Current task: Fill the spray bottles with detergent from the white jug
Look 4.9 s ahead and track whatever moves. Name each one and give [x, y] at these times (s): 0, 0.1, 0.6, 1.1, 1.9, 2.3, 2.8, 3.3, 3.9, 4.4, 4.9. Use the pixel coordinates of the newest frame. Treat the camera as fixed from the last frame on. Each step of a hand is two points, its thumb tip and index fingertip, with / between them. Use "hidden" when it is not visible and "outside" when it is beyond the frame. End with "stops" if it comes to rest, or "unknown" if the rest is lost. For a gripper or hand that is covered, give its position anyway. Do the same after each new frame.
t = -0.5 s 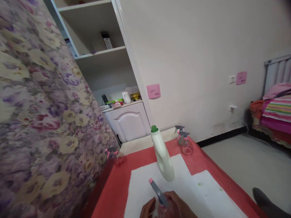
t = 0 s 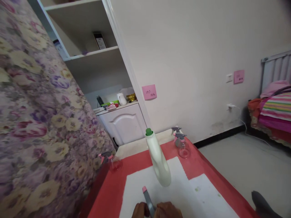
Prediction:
grey and pink spray head with tube: [153, 201] [153, 201] [154, 199] [155, 203] [153, 209] [156, 207] [159, 207] [164, 208] [163, 211] [163, 209] [163, 208]

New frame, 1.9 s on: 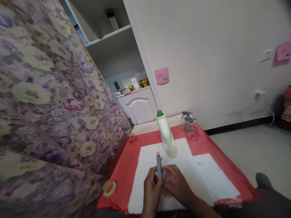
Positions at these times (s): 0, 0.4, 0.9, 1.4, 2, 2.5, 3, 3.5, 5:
clear pink spray bottle body: [167, 184] [171, 185] [175, 187] [174, 192] [176, 192] [176, 192] [177, 191] [176, 191] [176, 189]
grey and pink spray head with tube: [159, 166] [161, 165] [163, 165] [167, 166] [166, 167] [166, 166] [167, 166] [168, 167] [171, 162]
left hand: [165, 175]/[163, 167] [166, 174]/[166, 167] [170, 174]/[167, 171] [176, 184]/[174, 170] [176, 182]/[175, 171] [176, 182]/[175, 172] [175, 182]/[175, 172] [175, 185]/[174, 170] [177, 183]/[173, 168]
right hand: [165, 184]/[164, 170] [166, 183]/[165, 169] [172, 177]/[168, 167] [169, 178]/[170, 172] [168, 177]/[167, 174] [170, 176]/[170, 173] [171, 176]/[170, 172] [171, 179]/[167, 170] [172, 173]/[172, 165]

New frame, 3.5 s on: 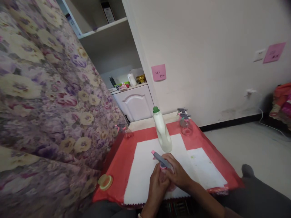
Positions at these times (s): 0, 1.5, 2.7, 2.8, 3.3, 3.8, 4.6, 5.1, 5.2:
clear pink spray bottle body: [168, 181] [168, 180] [153, 174] [154, 173] [153, 173] [151, 168] stops
grey and pink spray head with tube: [162, 160] [164, 156] [154, 156] [154, 156] [152, 153] [152, 148] [155, 145] [142, 159] [141, 160]
left hand: [168, 177]/[168, 163] [170, 176]/[167, 162] [154, 169]/[153, 159] [155, 168]/[152, 158] [153, 169]/[152, 160] [149, 160]/[150, 155] [146, 162]/[143, 153] [134, 166]/[136, 155] [133, 166]/[135, 154]
right hand: [164, 171]/[160, 164] [165, 166]/[165, 158] [149, 161]/[152, 153] [149, 160]/[151, 152] [146, 158]/[150, 150] [145, 155]/[150, 148] [146, 151]/[150, 143] [133, 171]/[136, 158] [131, 173]/[134, 161]

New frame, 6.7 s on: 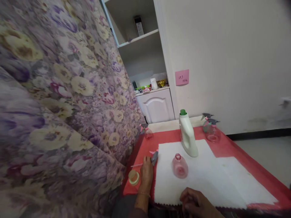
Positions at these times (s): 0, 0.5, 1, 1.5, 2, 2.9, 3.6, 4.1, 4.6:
grey and pink spray head with tube: [154, 157] [156, 159] [157, 161] [158, 162] [156, 161] stops
white detergent jug with green spout: [188, 134] [188, 134] [188, 134] [188, 134] [188, 134] [186, 134] [215, 163] [223, 168] [220, 168]
right hand: [183, 207]/[182, 203] [183, 213]/[183, 210] [183, 215]/[182, 210] [187, 208]/[187, 204] [199, 153]/[199, 151] [188, 137]/[190, 136] [215, 155]/[218, 156] [219, 158]/[219, 157] [213, 156]/[207, 150]

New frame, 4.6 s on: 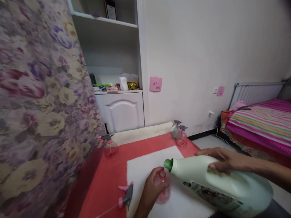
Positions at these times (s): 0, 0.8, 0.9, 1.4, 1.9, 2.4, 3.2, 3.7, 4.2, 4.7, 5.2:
white detergent jug with green spout: [219, 183] [216, 178] [216, 178] stops
left hand: [166, 184]/[164, 169] [163, 198]/[161, 171] [164, 197]/[161, 171] stops
right hand: [211, 170]/[198, 162] [207, 170]/[194, 163] [207, 170]/[192, 162] [205, 168]/[190, 159] [205, 168]/[191, 161] [205, 168]/[190, 160] [203, 166]/[189, 159] stops

